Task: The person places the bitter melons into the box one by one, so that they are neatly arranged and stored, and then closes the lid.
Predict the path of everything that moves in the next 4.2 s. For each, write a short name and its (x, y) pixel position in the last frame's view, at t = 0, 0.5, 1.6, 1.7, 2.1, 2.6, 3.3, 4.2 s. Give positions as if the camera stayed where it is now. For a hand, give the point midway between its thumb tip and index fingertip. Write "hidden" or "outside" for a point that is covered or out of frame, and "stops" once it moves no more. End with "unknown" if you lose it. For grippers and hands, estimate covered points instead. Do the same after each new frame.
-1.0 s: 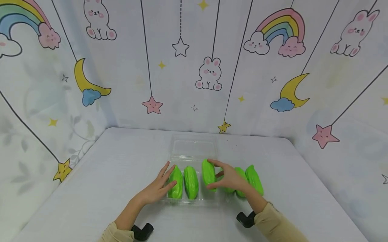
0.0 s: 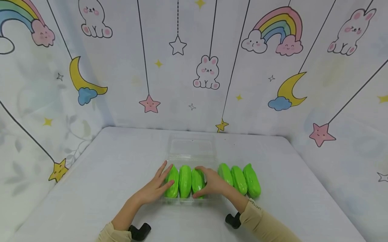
right hand: (195, 182) (195, 179) (211, 165) (213, 165) (219, 162) (227, 159) (242, 159) (252, 166)

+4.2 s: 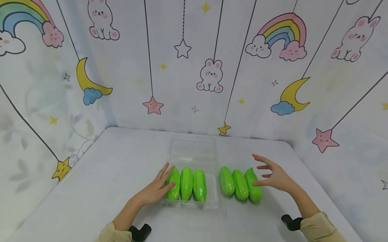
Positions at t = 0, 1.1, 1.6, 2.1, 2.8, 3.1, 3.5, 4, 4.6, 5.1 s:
green bitter melon with pointed tip: (253, 186) (253, 186) (253, 186) (253, 186) (253, 185) (253, 184) (256, 180) (254, 174) (245, 172) (236, 173)
right hand: (254, 170) (256, 176) (255, 178) (254, 182) (253, 184) (253, 183) (256, 179) (254, 174) (245, 172) (235, 172)

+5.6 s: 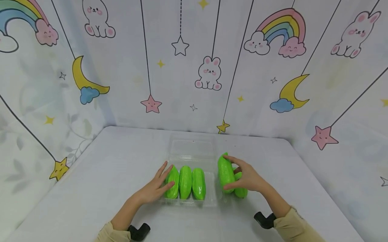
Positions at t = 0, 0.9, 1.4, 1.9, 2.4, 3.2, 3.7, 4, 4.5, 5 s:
green bitter melon with pointed tip: (226, 173) (217, 174) (213, 180) (212, 183) stops
right hand: (225, 172) (215, 174) (209, 180) (205, 185) (205, 184) (207, 180) (212, 177) (214, 174) (226, 169) (234, 169)

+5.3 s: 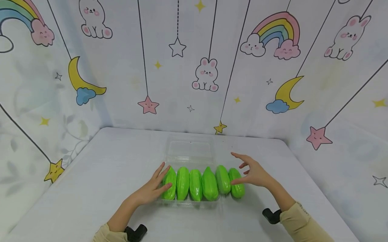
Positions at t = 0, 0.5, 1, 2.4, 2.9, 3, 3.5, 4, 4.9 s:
green bitter melon: (236, 184) (236, 184) (236, 184) (236, 184) (237, 182) (238, 182) (240, 175) (238, 172) (220, 170)
right hand: (233, 168) (235, 170) (235, 172) (235, 179) (235, 180) (236, 180) (238, 173) (236, 169) (217, 168)

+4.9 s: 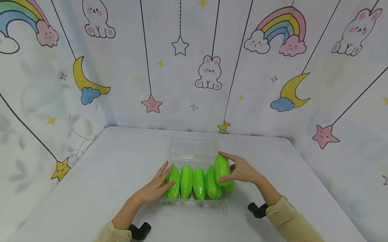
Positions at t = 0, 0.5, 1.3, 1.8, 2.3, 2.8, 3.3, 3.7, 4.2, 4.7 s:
green bitter melon: (222, 170) (209, 172) (192, 175) (184, 177) (179, 178) stops
right hand: (220, 167) (207, 169) (188, 171) (179, 173) (173, 175) (176, 172) (183, 168) (192, 167) (205, 164) (218, 164)

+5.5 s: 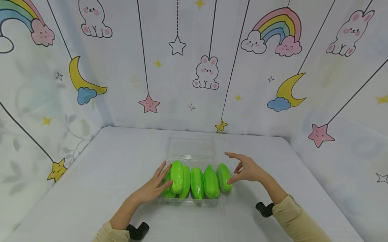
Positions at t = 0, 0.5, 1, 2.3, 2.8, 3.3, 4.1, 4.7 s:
short green bitter melon: (224, 177) (224, 177) (224, 178) (227, 176) (233, 169) (233, 165) (218, 167) (208, 171)
right hand: (227, 169) (227, 172) (224, 178) (226, 177) (232, 171) (232, 167) (218, 168) (206, 172)

